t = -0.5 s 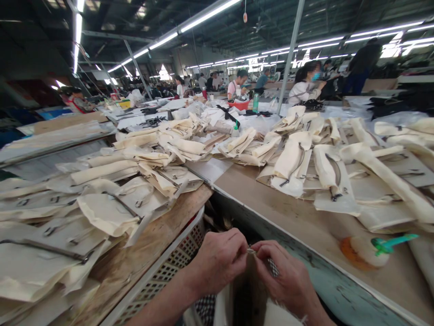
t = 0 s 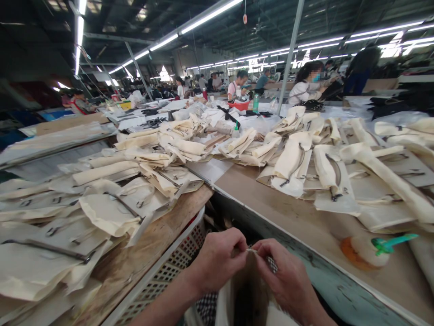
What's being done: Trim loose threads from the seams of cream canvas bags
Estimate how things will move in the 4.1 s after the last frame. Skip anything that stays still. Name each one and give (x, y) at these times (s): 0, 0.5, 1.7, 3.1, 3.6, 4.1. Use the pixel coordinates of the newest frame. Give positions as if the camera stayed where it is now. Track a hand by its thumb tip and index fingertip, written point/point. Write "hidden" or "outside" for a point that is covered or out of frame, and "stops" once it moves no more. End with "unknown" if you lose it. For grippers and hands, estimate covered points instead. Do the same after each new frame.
cream canvas bag: (247, 297) (246, 294) (254, 295) (255, 302) stops
left hand: (242, 255)/(243, 255) (251, 254)/(248, 260) (261, 255)/(255, 256) (259, 255)/(261, 255) (258, 253)/(256, 256) (254, 254)/(255, 256)
right hand: (259, 255)/(258, 263) (256, 251)/(264, 254) (268, 266)/(258, 254) (269, 265)/(258, 252) (270, 267)/(257, 255) (267, 269)/(255, 255)

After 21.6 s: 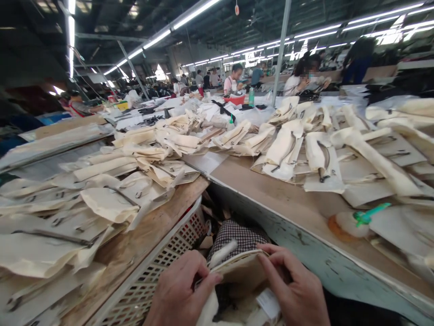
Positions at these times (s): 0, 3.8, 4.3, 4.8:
cream canvas bag: (241, 290) (208, 293) (209, 301) (228, 311)
left hand: (211, 272)/(203, 285) (197, 260)/(214, 244) (208, 266)/(219, 260) (232, 264)/(228, 264)

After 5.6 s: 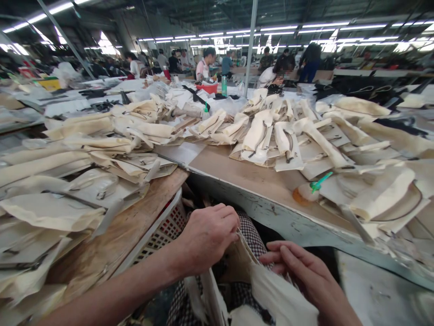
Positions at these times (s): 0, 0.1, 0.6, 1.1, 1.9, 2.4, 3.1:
cream canvas bag: (250, 285) (249, 287) (253, 286) (247, 275) (245, 274) (240, 274) (217, 262)
left hand: (235, 235)/(233, 235) (234, 236)/(232, 236) (238, 238)/(235, 238) (233, 234)/(230, 234) (236, 236)/(233, 240) (234, 238)/(229, 242) (221, 232)/(220, 236)
right hand: (279, 249)/(265, 252) (274, 270)/(262, 255) (260, 272)/(247, 262) unknown

